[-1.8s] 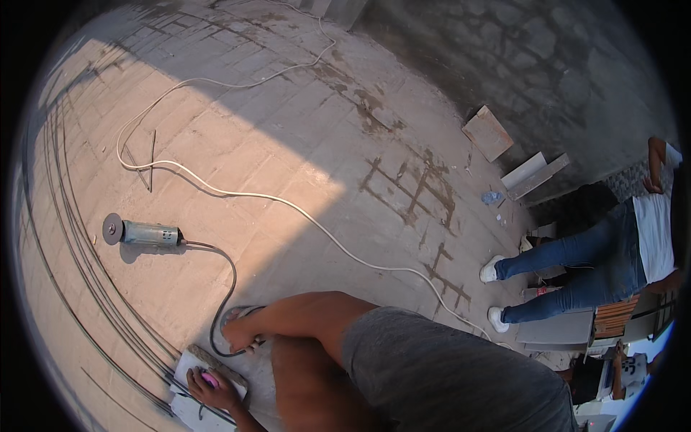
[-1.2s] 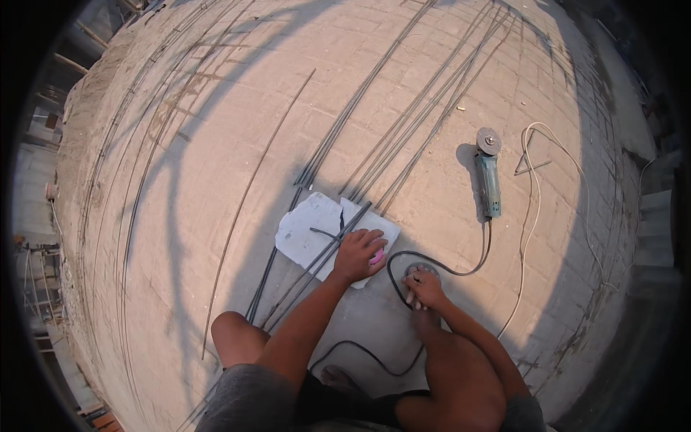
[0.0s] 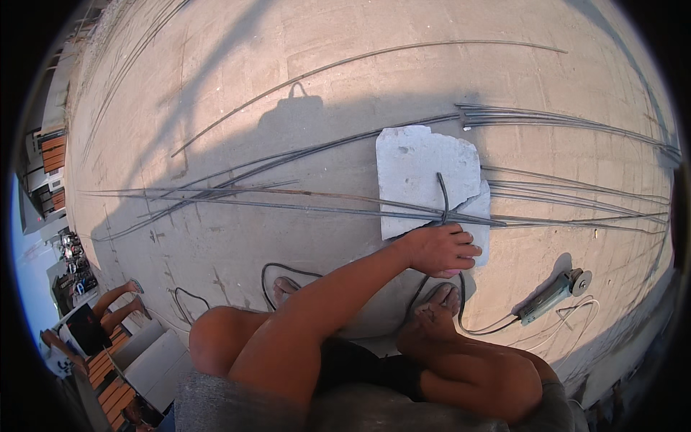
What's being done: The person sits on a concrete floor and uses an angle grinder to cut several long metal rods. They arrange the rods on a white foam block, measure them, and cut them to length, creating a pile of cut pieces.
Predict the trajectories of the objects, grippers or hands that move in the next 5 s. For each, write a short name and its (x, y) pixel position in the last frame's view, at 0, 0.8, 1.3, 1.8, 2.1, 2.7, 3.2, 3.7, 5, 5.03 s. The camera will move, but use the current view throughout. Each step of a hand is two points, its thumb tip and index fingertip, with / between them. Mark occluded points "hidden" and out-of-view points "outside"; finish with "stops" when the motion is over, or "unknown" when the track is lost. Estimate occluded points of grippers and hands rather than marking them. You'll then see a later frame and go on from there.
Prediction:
pink tape measure: (444, 266) (442, 249) hidden hidden hidden hidden hidden (404, 289) stops
pair of long metal rods: (297, 200) (245, 200) (225, 195) (211, 199) (223, 181) (264, 111) (286, 111) (270, 101) stops
left hand: (451, 273)/(463, 264) (349, 213)/(355, 184) (361, 209)/(349, 190) (355, 204)/(337, 191) (353, 184)/(335, 173) (326, 101)/(316, 92) (315, 143)/(318, 128) (306, 109)/(303, 88) (325, 158)/(327, 144) (325, 158)/(325, 144)
right hand: (417, 315)/(416, 311) (424, 281)/(427, 268) (450, 260)/(444, 254) (454, 266)/(443, 263) (435, 289)/(419, 282) (411, 305)/(405, 298) (395, 299)/(396, 294) (445, 176)/(448, 171) (520, 117)/(514, 109) (519, 117)/(513, 109)

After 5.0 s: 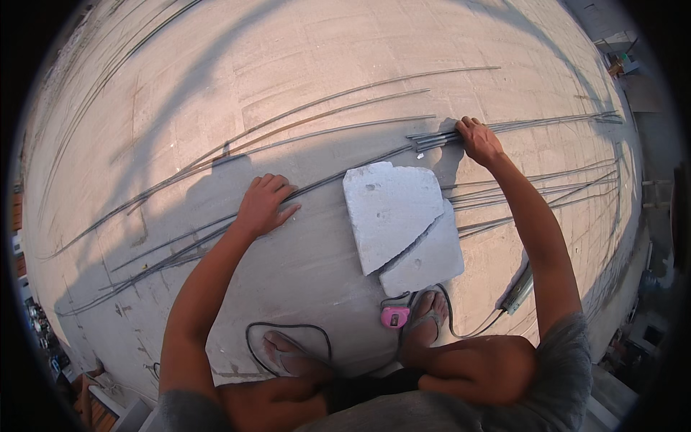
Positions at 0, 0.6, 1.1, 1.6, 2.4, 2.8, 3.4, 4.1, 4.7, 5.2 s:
bundle of cut metal rods: (527, 123) (540, 125) (558, 161) (555, 148) (557, 151) (555, 149) (539, 146) (542, 154) stops
left hand: (293, 205)/(291, 191) (289, 202)/(282, 197) (284, 201)/(280, 192) (282, 200)/(279, 191) (291, 195)/(286, 186) (291, 199)/(288, 190) (292, 202)/(289, 189) (343, 236)/(365, 174) (347, 240)/(370, 177) (374, 213)/(364, 160)
right hand: (466, 135)/(460, 129) (464, 136)/(458, 130) (501, 193)/(500, 185) (501, 159)/(498, 146) (493, 169)/(483, 152) (488, 171)/(480, 161) (465, 165)/(459, 158) (444, 277)/(447, 223) stops

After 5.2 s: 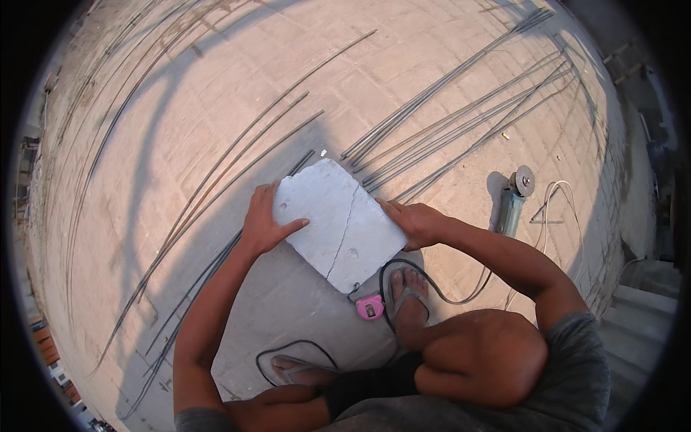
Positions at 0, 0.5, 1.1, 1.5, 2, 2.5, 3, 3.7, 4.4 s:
bunch of long dark metal rods: (227, 252) (227, 252) (227, 252) (172, 333) (175, 308) (202, 287) (218, 260) (220, 256) (212, 249)
left hand: (303, 221)/(278, 181) (255, 223)/(247, 211) (246, 231)/(242, 233) (242, 235)/(237, 234) (225, 243)/(221, 247) (225, 254)/(222, 259) (223, 253)/(222, 258) (223, 251)/(222, 258) (223, 233)/(220, 237)
right hand: (406, 248)/(378, 197) (416, 246)/(388, 204) (436, 218)/(402, 192) (443, 199)/(410, 174) (399, 211)/(385, 188) (394, 225)/(391, 205) stops

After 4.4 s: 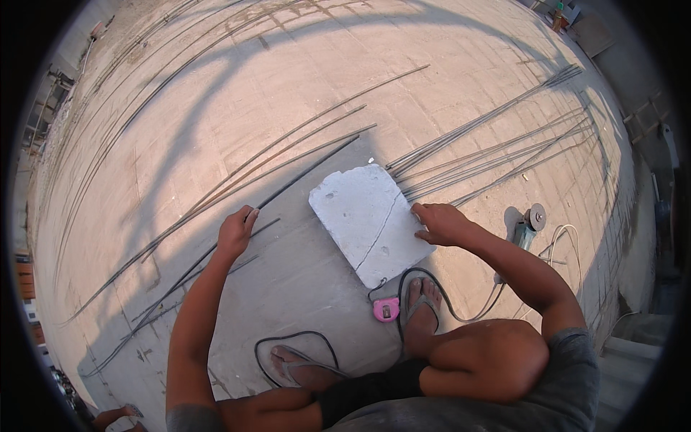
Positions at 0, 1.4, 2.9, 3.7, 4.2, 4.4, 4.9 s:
bunch of long dark metal rods: (235, 230) (207, 274) stops
left hand: (257, 213)/(252, 217) (345, 171)/(342, 160) (488, 128)/(486, 115) unknown
right hand: (419, 237)/(419, 214) (502, 207)/(504, 199) (526, 102)/(526, 109) (519, 104)/(519, 113) (528, 115)/(529, 121) (523, 101)/(524, 105) (526, 115)/(527, 123)

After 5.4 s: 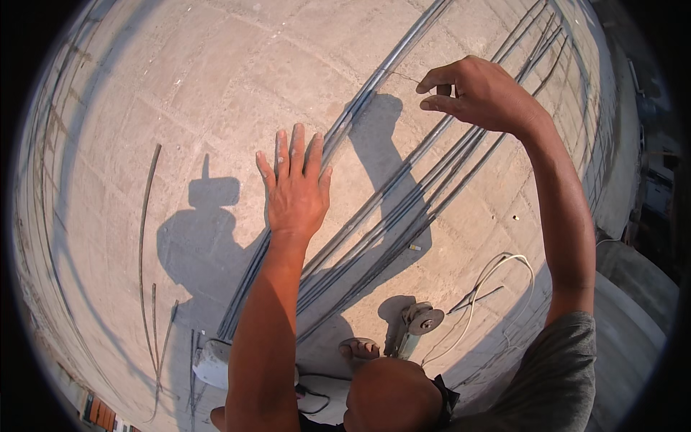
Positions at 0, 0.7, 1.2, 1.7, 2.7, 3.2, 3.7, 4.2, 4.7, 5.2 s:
thin tie wire: (403, 76) (421, 56) (416, 45) (425, 83) (369, 112) (326, 60) (218, 176) (234, 273) (177, 338) (171, 358)
right hand: (422, 88)/(427, 73) (430, 60)/(440, 63) (428, 51)/(436, 51) (445, 84)/(449, 82) (379, 121)/(373, 123) (334, 70)/(332, 77) (227, 196)/(228, 177) (332, 336)/(314, 332) (328, 339)/(317, 338) (343, 367)/(338, 356)

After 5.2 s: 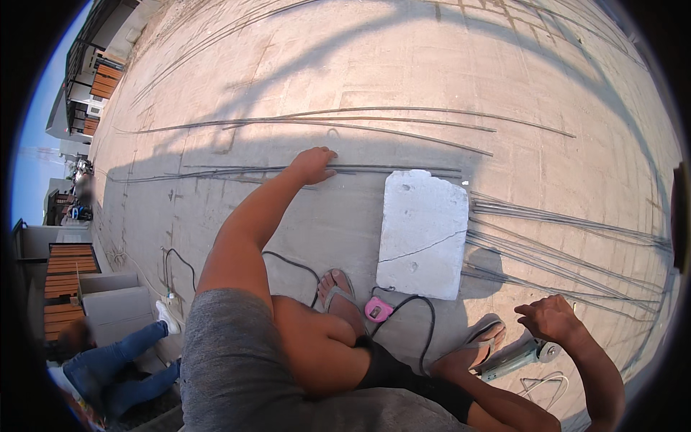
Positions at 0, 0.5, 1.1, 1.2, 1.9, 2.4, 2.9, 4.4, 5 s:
bunch of long dark metal rods: (281, 168) (269, 168) (275, 141) (302, 148) (517, 220) (543, 240) (541, 276) (530, 285) (567, 264)
thin tie wire: (331, 136) (318, 130) (301, 123) (329, 124) hidden hidden hidden hidden hidden
left hand: (333, 170)/(335, 157) (340, 171)/(337, 163) (325, 141)/(315, 138) (321, 153)/(312, 150) (506, 212)/(482, 218) (395, 212)/(379, 214) (364, 217)/(339, 225) (334, 229)/(327, 227) (411, 216)/(384, 219)
right hand: (522, 320)/(519, 313) (483, 274)/(481, 267) (476, 268)/(471, 264) (471, 268)/(467, 265) (539, 205)/(513, 209) (638, 252)/(629, 251) (648, 287)/(639, 281) (638, 292)/(634, 290) (627, 265)/(612, 264)

